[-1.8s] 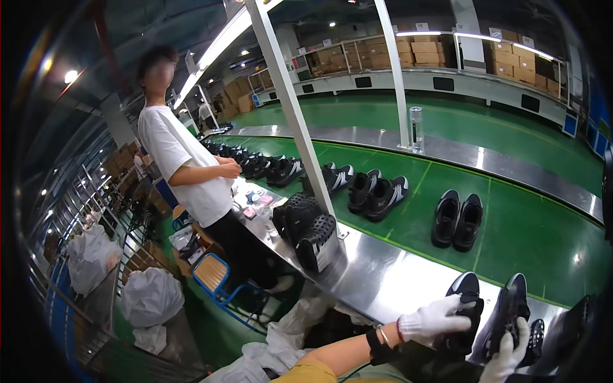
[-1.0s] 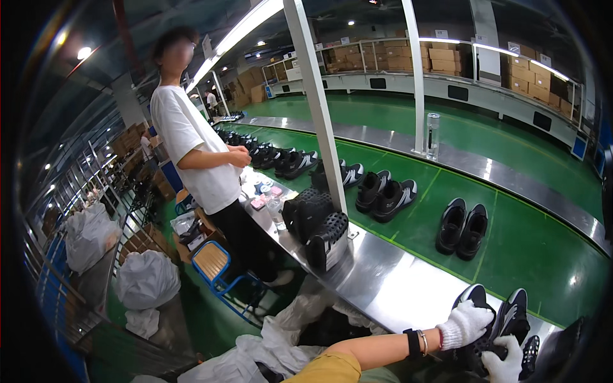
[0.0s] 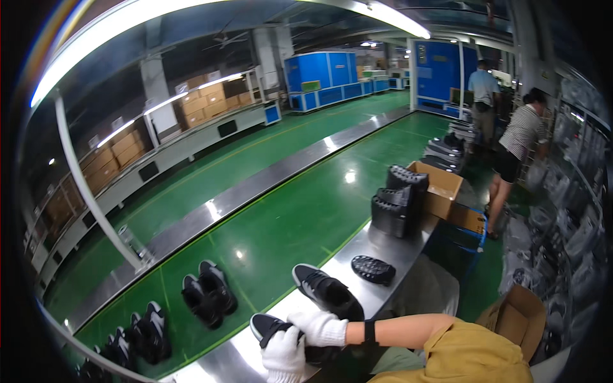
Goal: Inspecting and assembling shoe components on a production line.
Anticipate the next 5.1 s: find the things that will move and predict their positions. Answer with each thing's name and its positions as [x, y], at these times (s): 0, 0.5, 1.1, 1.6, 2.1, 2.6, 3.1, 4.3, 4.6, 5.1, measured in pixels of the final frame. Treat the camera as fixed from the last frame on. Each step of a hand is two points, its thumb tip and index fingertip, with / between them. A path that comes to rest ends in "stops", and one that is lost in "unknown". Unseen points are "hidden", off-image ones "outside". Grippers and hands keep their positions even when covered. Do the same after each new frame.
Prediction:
black and grey sneaker: [285, 337] [293, 339] [302, 342] [294, 339] [296, 330] [306, 313] [298, 300] [239, 269] stops
black and grey sneaker: [328, 292] [328, 292] [328, 292] [328, 292] [328, 292] [327, 291] [312, 273] [264, 259] stops
black perforated shoe insert: [374, 270] [374, 270] [374, 270] [374, 270] [374, 270] [374, 270] [374, 270] [374, 270] [367, 275] [362, 253]
left hand: [303, 339]/[298, 332] [307, 344]/[295, 332] [299, 365]/[291, 358] [303, 368]/[294, 361] [300, 341]/[289, 335] [305, 318]/[300, 316] [292, 359]/[281, 353] [271, 377]/[257, 370] [267, 379]/[260, 374] [267, 371]/[263, 369]
right hand: [296, 337]/[290, 324] [300, 332]/[293, 326] [306, 332]/[301, 329] [306, 328]/[298, 324] [306, 326]/[301, 321] [348, 320]/[333, 306] [322, 293]/[311, 286] [347, 338]/[346, 335] [376, 283]/[375, 274] [367, 268]/[361, 256]

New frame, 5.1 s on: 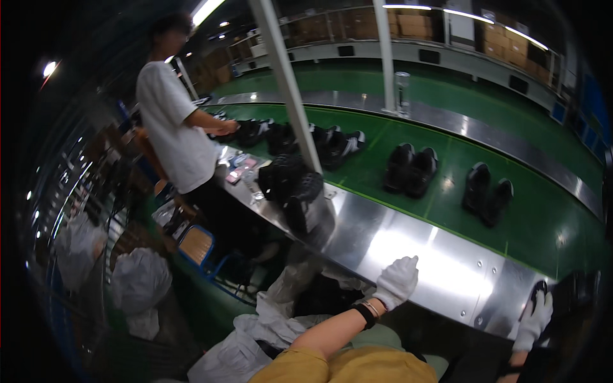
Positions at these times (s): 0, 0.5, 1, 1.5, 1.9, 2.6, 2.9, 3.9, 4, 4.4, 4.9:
stack of black perforated shoe inserts: [285, 180] [285, 180] [285, 180] [285, 180] [285, 180] [285, 180] [285, 180] [244, 172] [240, 182] [243, 195] [271, 182]
left hand: [414, 269]/[412, 265] [416, 292]/[415, 290] [426, 289]/[426, 281] [429, 302]/[429, 300] [403, 309]/[401, 304] [285, 288]/[274, 280] [302, 199]/[273, 177] [222, 182]/[243, 177] [214, 192]/[244, 185] [213, 206]/[244, 194] [271, 184]/[253, 184]
right hand: [529, 307]/[539, 294] [485, 313]/[491, 302] [495, 279]/[495, 262] [492, 259]/[494, 259] [495, 268]/[497, 260] [425, 306]/[423, 292] [416, 285]/[415, 279] [424, 281]/[421, 277] stops

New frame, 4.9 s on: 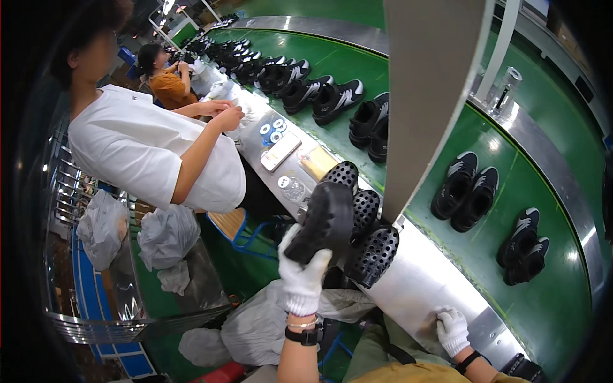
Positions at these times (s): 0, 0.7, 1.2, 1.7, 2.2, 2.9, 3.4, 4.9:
stack of black perforated shoe inserts: [323, 222] [356, 221] [356, 221] [356, 221] [356, 221] [356, 221] [356, 221] [372, 229]
stack of black perforated shoe inserts: [374, 256] [374, 256] [373, 264] [334, 276] [340, 291] [363, 299] [386, 274] [367, 311]
left hand: [328, 250]/[300, 229] [378, 289]/[347, 256] [369, 292]/[344, 264] [293, 317]/[312, 281] [278, 317]/[320, 290] [301, 321]/[341, 299] [381, 300]/[357, 272] [374, 316]/[345, 300]
right hand: [440, 322]/[440, 319] [397, 267]/[407, 243] [396, 278]/[402, 256] [405, 283]/[408, 267] [406, 290]/[408, 276] [409, 294]/[409, 281] [419, 291]/[421, 279] [362, 275]/[353, 246]

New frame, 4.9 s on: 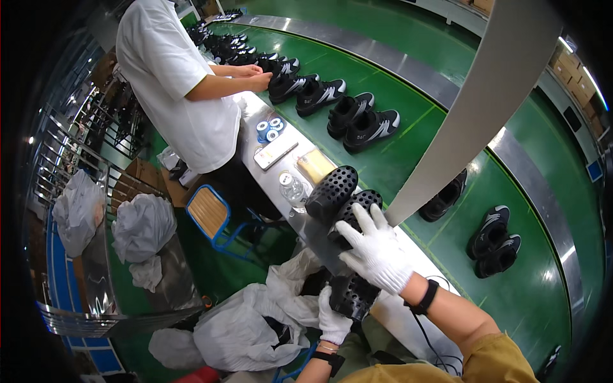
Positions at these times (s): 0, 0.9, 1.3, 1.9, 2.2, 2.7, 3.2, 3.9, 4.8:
stack of black perforated shoe inserts: [358, 214] [355, 227] [357, 228] [388, 277] [398, 289] [384, 273] [380, 248] [392, 258] [392, 258]
stack of black perforated shoe inserts: [352, 295] [334, 319] [325, 324] [317, 278] [346, 231] [349, 232] [343, 211] stops
left hand: [356, 306]/[328, 289] [345, 339]/[311, 324] [336, 346]/[304, 331] [333, 301]/[294, 286] [355, 259]/[319, 240] [337, 248]/[310, 223] [333, 297]/[326, 277] [296, 333]/[284, 324] [313, 382]/[305, 381]
right hand: [350, 255]/[343, 225] [368, 255]/[358, 249] [371, 257]/[361, 253] [395, 317]/[396, 308] [407, 332]/[403, 320] [381, 322]/[381, 311] [369, 294]/[379, 271] [390, 317]/[407, 297] [404, 323]/[403, 308]

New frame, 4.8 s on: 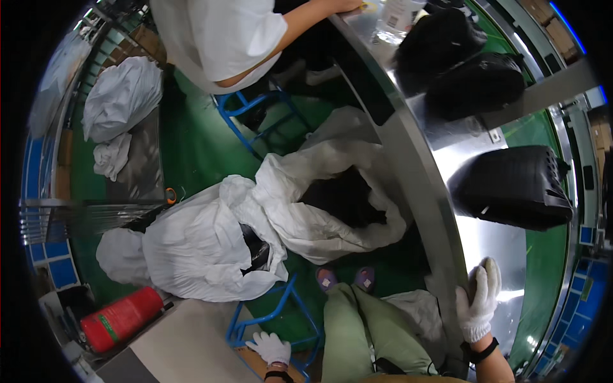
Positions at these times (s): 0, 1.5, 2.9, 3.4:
white woven sack: [330, 196] [323, 193] [350, 223] [350, 223]
left hand: [286, 342]/[275, 338] [323, 236]/[315, 238] [318, 235]/[316, 226] [318, 243]/[316, 241]
right hand: [465, 292]/[481, 268] [359, 198]/[361, 190] [354, 223]/[355, 206] [350, 231]/[353, 210]

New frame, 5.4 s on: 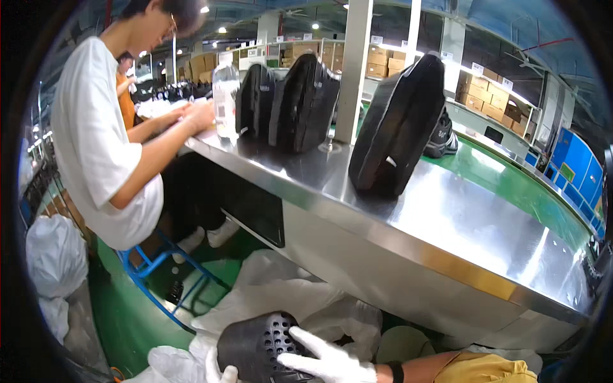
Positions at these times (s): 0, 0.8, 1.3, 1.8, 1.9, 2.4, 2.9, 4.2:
stack of black perforated shoe inserts: [397, 126] [397, 126] [397, 126] [389, 134] [390, 133] [351, 125] [345, 118] hidden
tall stack of black perforated shoe inserts: [263, 349] [577, 179] [495, 150] [468, 140] [468, 140] [428, 125] [414, 119] hidden
white woven sack: [287, 302] [287, 302] [287, 302] [287, 302] [287, 302] [287, 302] [287, 302] [270, 346]
left hand: [247, 359]/[240, 339] [481, 277]/[436, 201] [467, 221]/[430, 210] [373, 182]/[340, 140] [372, 179]/[345, 149] [328, 172]/[308, 166] [306, 191]/[275, 167] [215, 365]/[205, 361]

